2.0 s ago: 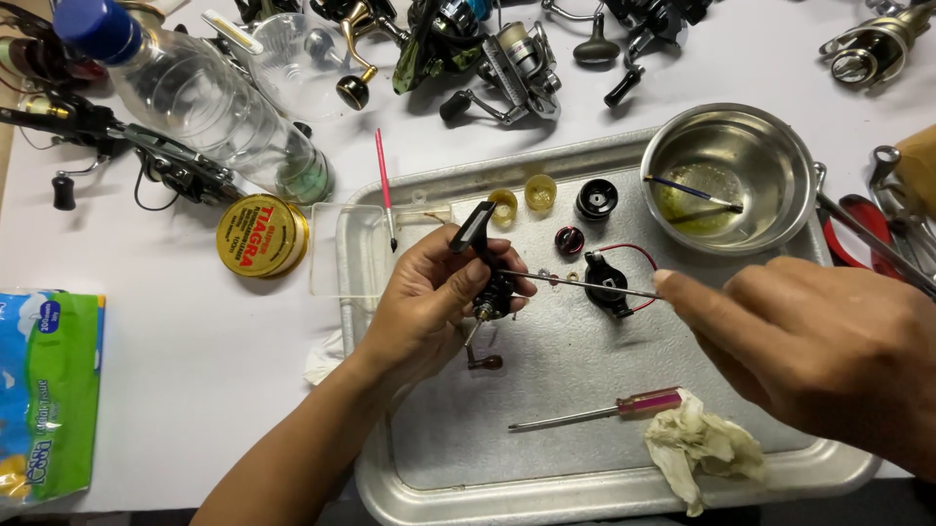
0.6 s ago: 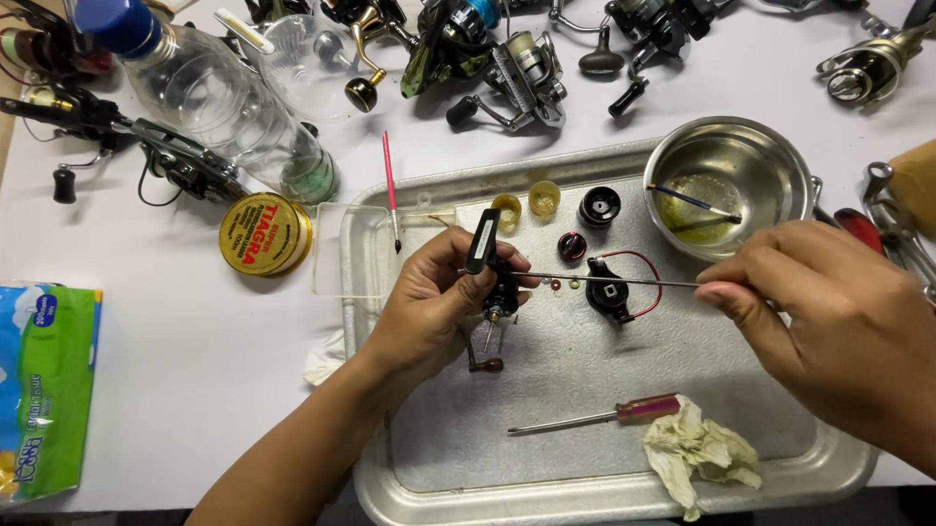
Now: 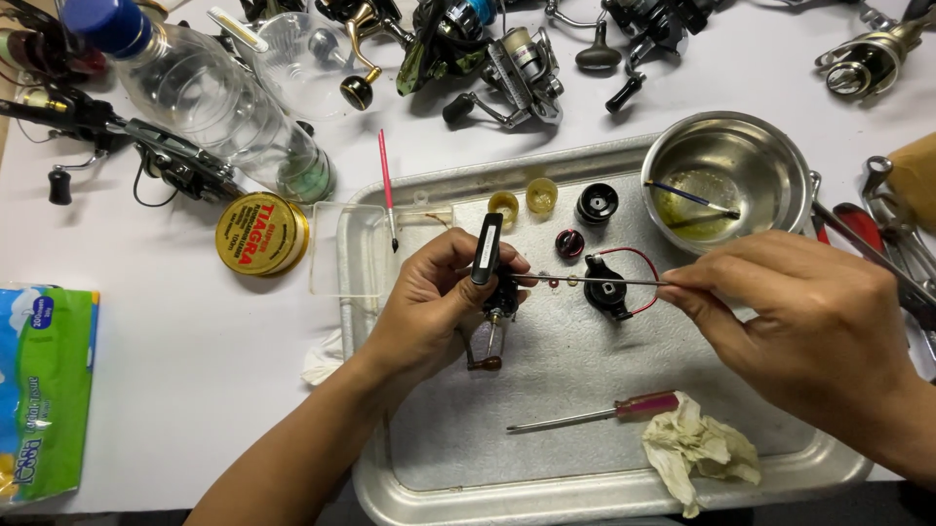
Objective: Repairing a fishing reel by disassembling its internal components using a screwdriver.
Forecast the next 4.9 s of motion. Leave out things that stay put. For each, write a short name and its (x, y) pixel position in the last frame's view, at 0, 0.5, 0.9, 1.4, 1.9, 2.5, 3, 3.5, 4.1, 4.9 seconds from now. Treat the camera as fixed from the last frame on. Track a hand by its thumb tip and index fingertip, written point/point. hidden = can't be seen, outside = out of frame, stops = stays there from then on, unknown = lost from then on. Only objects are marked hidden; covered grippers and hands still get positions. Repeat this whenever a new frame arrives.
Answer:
long screwdriver with clear handle: (673, 283) (675, 287) (675, 289) (674, 294) (678, 289) (662, 303) (662, 301) (669, 289) (671, 293) (562, 244)
left hand: (490, 274)/(502, 261) (496, 282)/(503, 269) (504, 284)/(513, 271) (505, 286)/(514, 271) (502, 284)/(509, 271) (492, 274)/(508, 258) (496, 279)/(511, 265) (505, 287)/(507, 274) (495, 277)/(507, 263) (477, 268)/(483, 255)
right hand: (656, 284)/(672, 283) (647, 282)/(653, 281) (634, 300)/(639, 274) (624, 299)/(627, 286) (639, 282)/(640, 283) (619, 304)/(613, 294) (615, 305)/(608, 295) (607, 286)/(615, 281) (586, 292)/(582, 284) (501, 263)/(517, 275)

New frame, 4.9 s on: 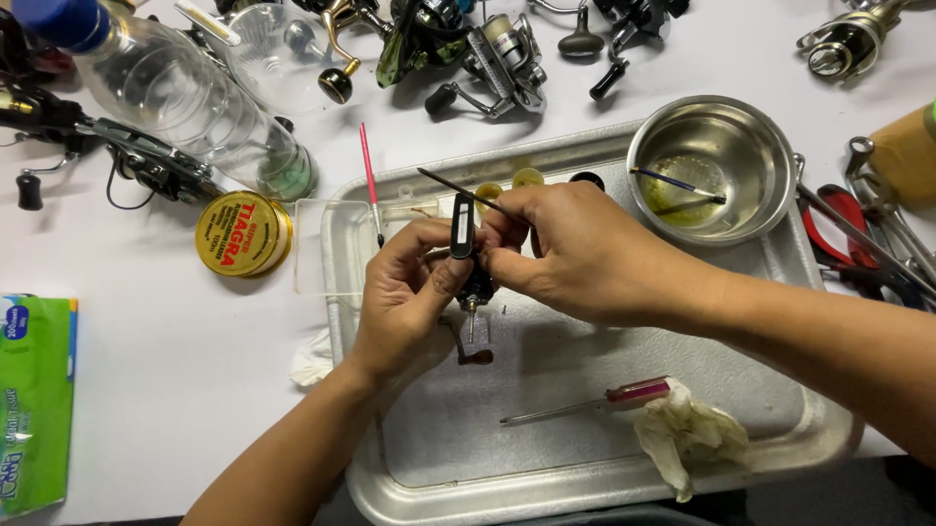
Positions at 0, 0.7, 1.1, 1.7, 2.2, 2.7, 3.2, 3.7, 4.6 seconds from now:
black fishing reel body: (474, 282) (463, 275) (394, 246) (393, 261) (396, 258) (392, 256) (407, 259) (414, 248) (419, 250)
long screwdriver with clear handle: (548, 234) (557, 236) (573, 244) (559, 255) (563, 255) (600, 227) (636, 266) (634, 336) (589, 359)
left hand: (463, 260)/(469, 247) (455, 248)/(457, 236) (366, 215)/(377, 197) (375, 223)/(396, 207) (375, 219)/(402, 203) (375, 218)/(396, 206) (386, 219)/(407, 209) (395, 213)/(415, 209) (392, 215)/(414, 206)
right hand: (488, 255)/(504, 266) (491, 243)/(501, 256) (534, 272)/(547, 268) (524, 286)/(526, 276) (519, 278)/(526, 270) (571, 241)/(565, 229) (594, 265)/(597, 267) (619, 341)/(598, 354) (572, 369)/(561, 373)

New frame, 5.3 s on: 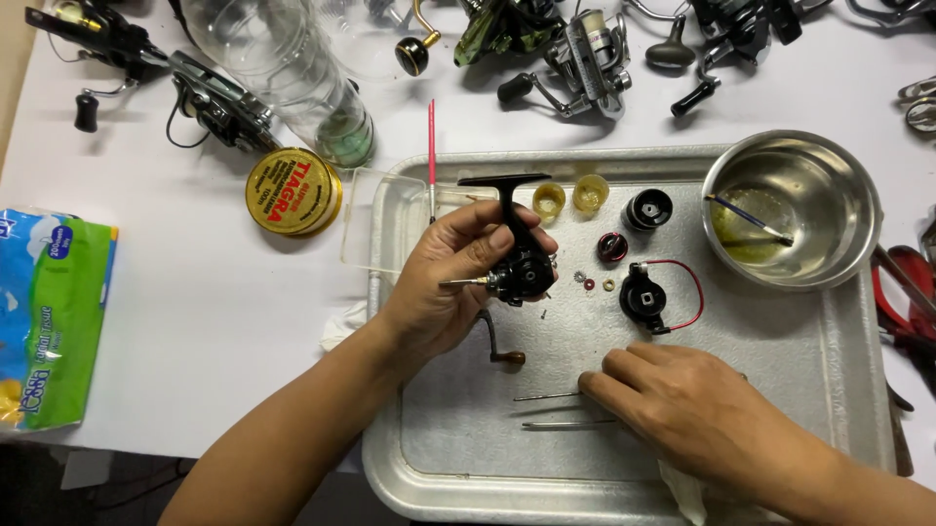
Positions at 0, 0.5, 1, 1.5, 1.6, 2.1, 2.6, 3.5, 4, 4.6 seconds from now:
black fishing reel body: (522, 273) (518, 269) (514, 265) (510, 259) (508, 257) (494, 244) (488, 246) (538, 285) (583, 351) (607, 353)
long screwdriver with clear handle: (636, 387) (635, 388) (637, 389) (639, 389) (640, 389) (639, 391) (639, 389) (654, 398) stops
left hand: (508, 234)/(532, 219) (505, 230)/(526, 215) (502, 223)/(518, 215) (500, 220)/(516, 213) (499, 218)/(517, 214) (482, 206)/(503, 203) (482, 207)/(495, 205) (534, 247)/(539, 235) (589, 317)/(598, 312) (598, 320)/(578, 326)
right hand: (619, 392)/(597, 391) (611, 393)/(601, 392) (613, 392)/(601, 391) (619, 392)/(607, 391) (621, 391)/(609, 393) (621, 392)/(615, 398) (617, 390)/(604, 386) (610, 391)/(612, 369) (591, 383)/(600, 334) (608, 395)/(617, 333)

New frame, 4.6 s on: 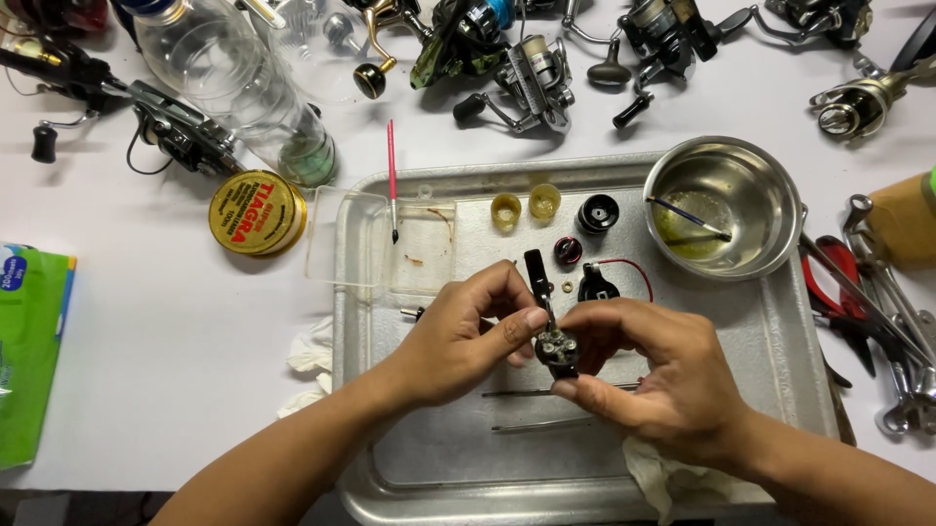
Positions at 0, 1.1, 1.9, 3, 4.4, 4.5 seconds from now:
black fishing reel body: (556, 348) (570, 335) (579, 328) (568, 357) stops
left hand: (544, 316)/(529, 324) (556, 357)/(547, 320) (562, 356)/(543, 338) (562, 402)/(563, 339) (553, 381)/(555, 346) (542, 388)/(549, 350)
right hand: (560, 388)/(564, 328) (582, 364)/(572, 315) (608, 324)/(554, 319) (570, 380)/(601, 346) (573, 364)/(573, 346) (575, 360)/(567, 338)

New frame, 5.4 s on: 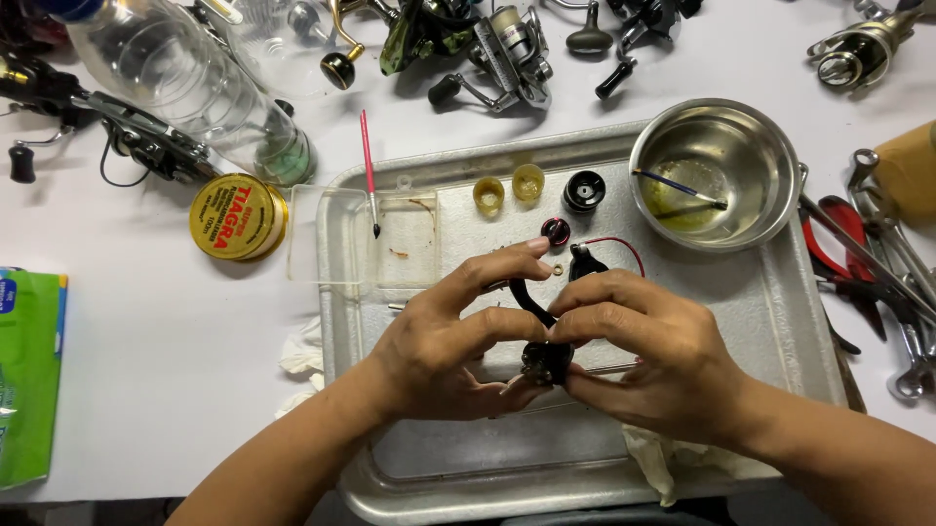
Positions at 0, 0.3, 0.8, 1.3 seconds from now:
black fishing reel body: (548, 358) (549, 355) (541, 348) (506, 315)
left hand: (552, 377)/(544, 332) (537, 379)/(529, 347) (535, 371)/(533, 334) (500, 352)/(496, 299)
right hand: (553, 362)/(556, 336) (552, 362)/(555, 333) (550, 356)/(549, 324) (583, 348)/(580, 341)

